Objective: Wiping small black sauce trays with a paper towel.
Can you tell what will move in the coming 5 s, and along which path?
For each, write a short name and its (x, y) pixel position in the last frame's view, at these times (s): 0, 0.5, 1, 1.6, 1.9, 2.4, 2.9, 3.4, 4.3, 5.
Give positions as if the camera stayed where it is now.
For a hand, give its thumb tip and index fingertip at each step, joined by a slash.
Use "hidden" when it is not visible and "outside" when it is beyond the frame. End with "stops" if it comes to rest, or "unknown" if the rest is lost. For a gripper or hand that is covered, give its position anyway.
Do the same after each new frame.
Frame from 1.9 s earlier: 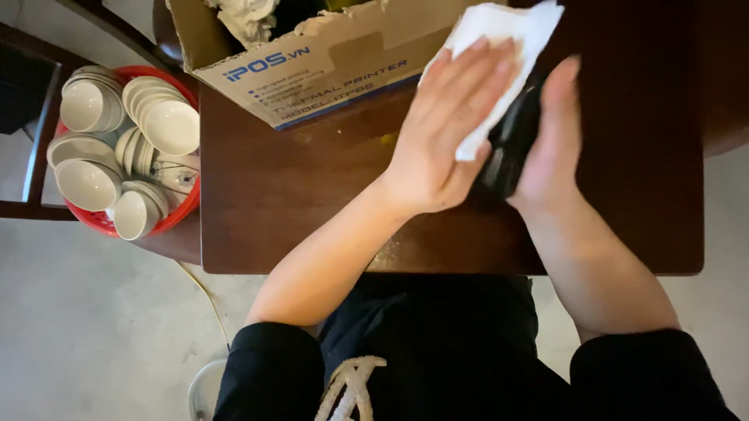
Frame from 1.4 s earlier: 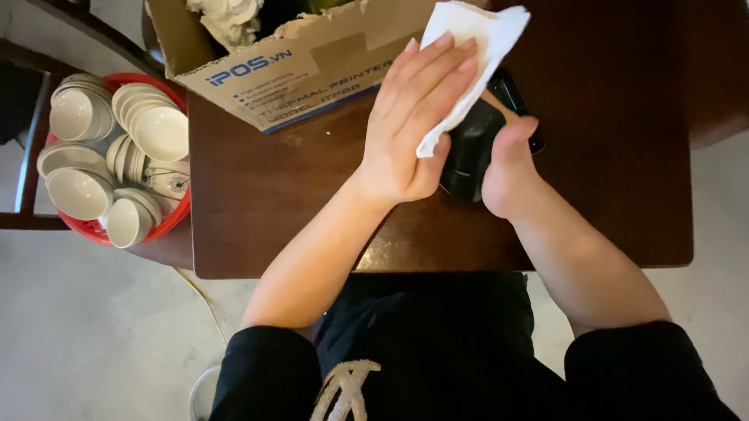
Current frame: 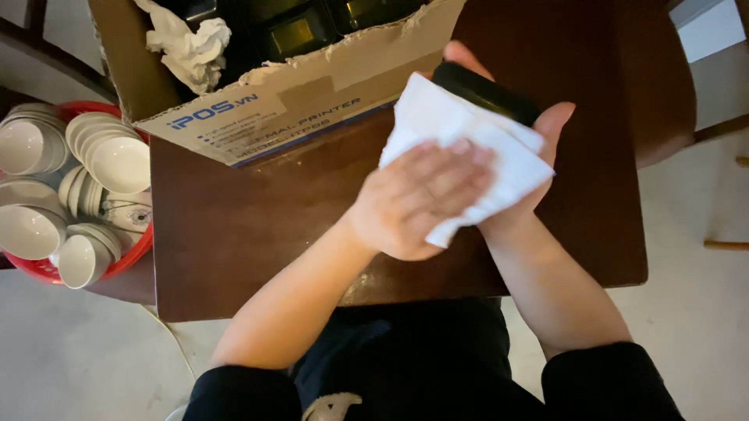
black two-compartment sauce tray: (480, 123) (537, 99) (450, 150) (463, 158) (414, 164) (453, 140) (465, 144) (475, 140) (461, 154) (470, 212)
white folded paper towel: (462, 152) (491, 150) (437, 104) (446, 140) (378, 90) (424, 144) (428, 146) (450, 182) (423, 172) (434, 211)
left hand: (455, 219)/(487, 171) (461, 213)/(484, 158) (420, 166)/(424, 103) (434, 196)/(415, 122) (364, 132)/(348, 80) (428, 192)/(447, 125) (429, 194)/(466, 147) (427, 218)/(467, 205) (409, 223)/(446, 201) (374, 216)/(459, 213)
right hand: (584, 111)/(462, 68) (638, 122)/(550, 52) (511, 153)/(442, 94) (479, 120)/(493, 82) (427, 226)/(412, 118) (463, 202)/(474, 75) (482, 205)/(496, 80) (483, 209)/(520, 94) (449, 220)/(471, 126) (511, 216)/(486, 131)

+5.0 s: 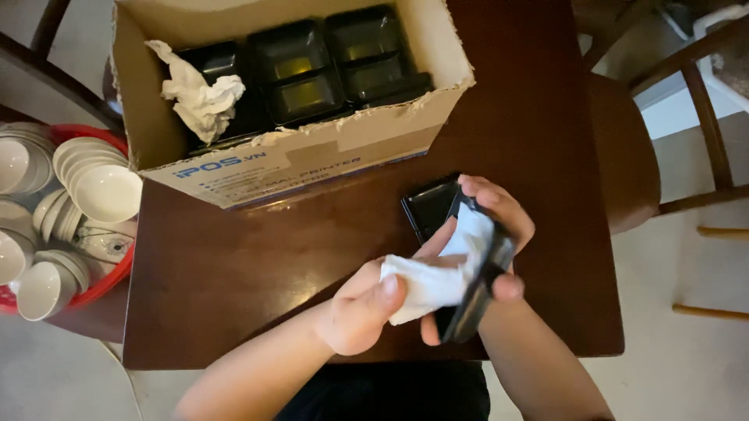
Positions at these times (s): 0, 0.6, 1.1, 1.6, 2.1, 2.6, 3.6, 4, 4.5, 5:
black two-compartment sauce tray: (474, 271) (470, 229) (454, 229) (469, 203) (474, 223) (510, 171) (512, 202) (533, 211) (455, 229) (510, 231)
white folded paper towel: (445, 271) (432, 208) (416, 189) (440, 252) (433, 246) (399, 213) (444, 206) (466, 246) (426, 233) (463, 268)
left hand: (394, 275)/(464, 272) (449, 258)/(462, 216) (438, 240)/(431, 199) (410, 288)/(466, 259) (429, 294)/(450, 284) (363, 187)/(397, 175) (445, 261)/(444, 218) (453, 311)/(481, 282) (416, 261)/(450, 234) (438, 309)/(471, 291)
right hand: (511, 278)/(490, 201) (497, 310)/(508, 186) (498, 273)/(461, 165) (477, 249)/(497, 172) (489, 228)/(491, 190) (582, 181)/(506, 131) (592, 252)/(522, 151) (605, 196)/(551, 133) (458, 312)/(504, 189) (569, 242)/(506, 189)

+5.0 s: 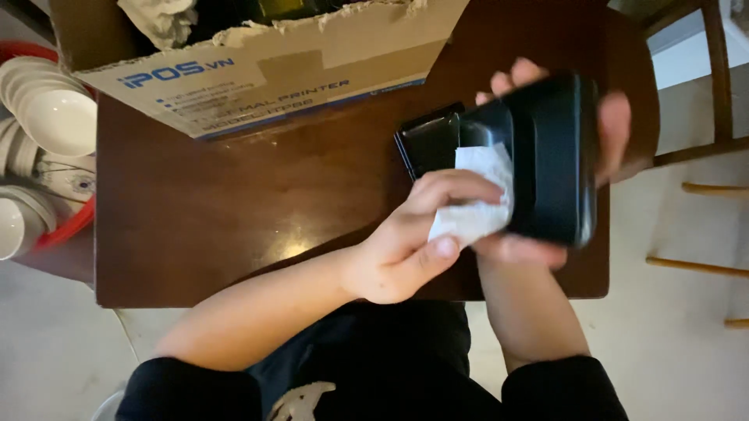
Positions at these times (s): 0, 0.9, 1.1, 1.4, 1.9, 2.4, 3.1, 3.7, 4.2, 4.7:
black two-compartment sauce tray: (532, 161) (557, 133) (569, 129) (547, 132) (532, 129) (518, 114) (555, 107) (473, 146) (471, 115) (466, 118)
white folded paper towel: (477, 199) (493, 171) (498, 165) (474, 121) (469, 143) (459, 135) (466, 114) (439, 153) (416, 160) (469, 169)
left hand: (447, 243)/(483, 227) (465, 231)/(506, 194) (482, 242)/(508, 181) (465, 192)/(485, 123) (465, 225)/(494, 171) (474, 220)/(504, 148) (438, 165)/(474, 115) (432, 169)/(464, 173) (392, 136)/(427, 147) (450, 205)/(476, 154)
right hand: (603, 175)/(534, 111) (586, 235)/(636, 83) (631, 229)/(668, 79) (625, 206)/(605, 76) (621, 175)/(548, 73) (611, 143)/(527, 64) (642, 137)/(573, 54) (419, 215)/(508, 110) (445, 193)/(501, 81) (533, 136)/(470, 70)

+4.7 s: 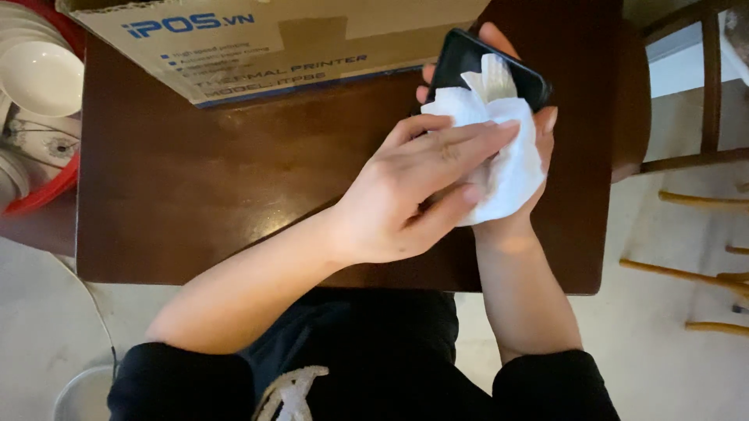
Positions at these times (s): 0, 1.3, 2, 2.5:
black two-compartment sauce tray: (486, 99) (479, 120) (442, 148) (448, 143)
white folded paper towel: (491, 150) (458, 116) (445, 151) (420, 122)
left hand: (467, 187)/(501, 134) (438, 137)/(458, 114) (435, 169)/(457, 141) (410, 145)/(429, 115)
right hand: (557, 120)/(491, 50) (553, 105)/(461, 54) (502, 156)/(431, 81) (458, 200)/(457, 95)

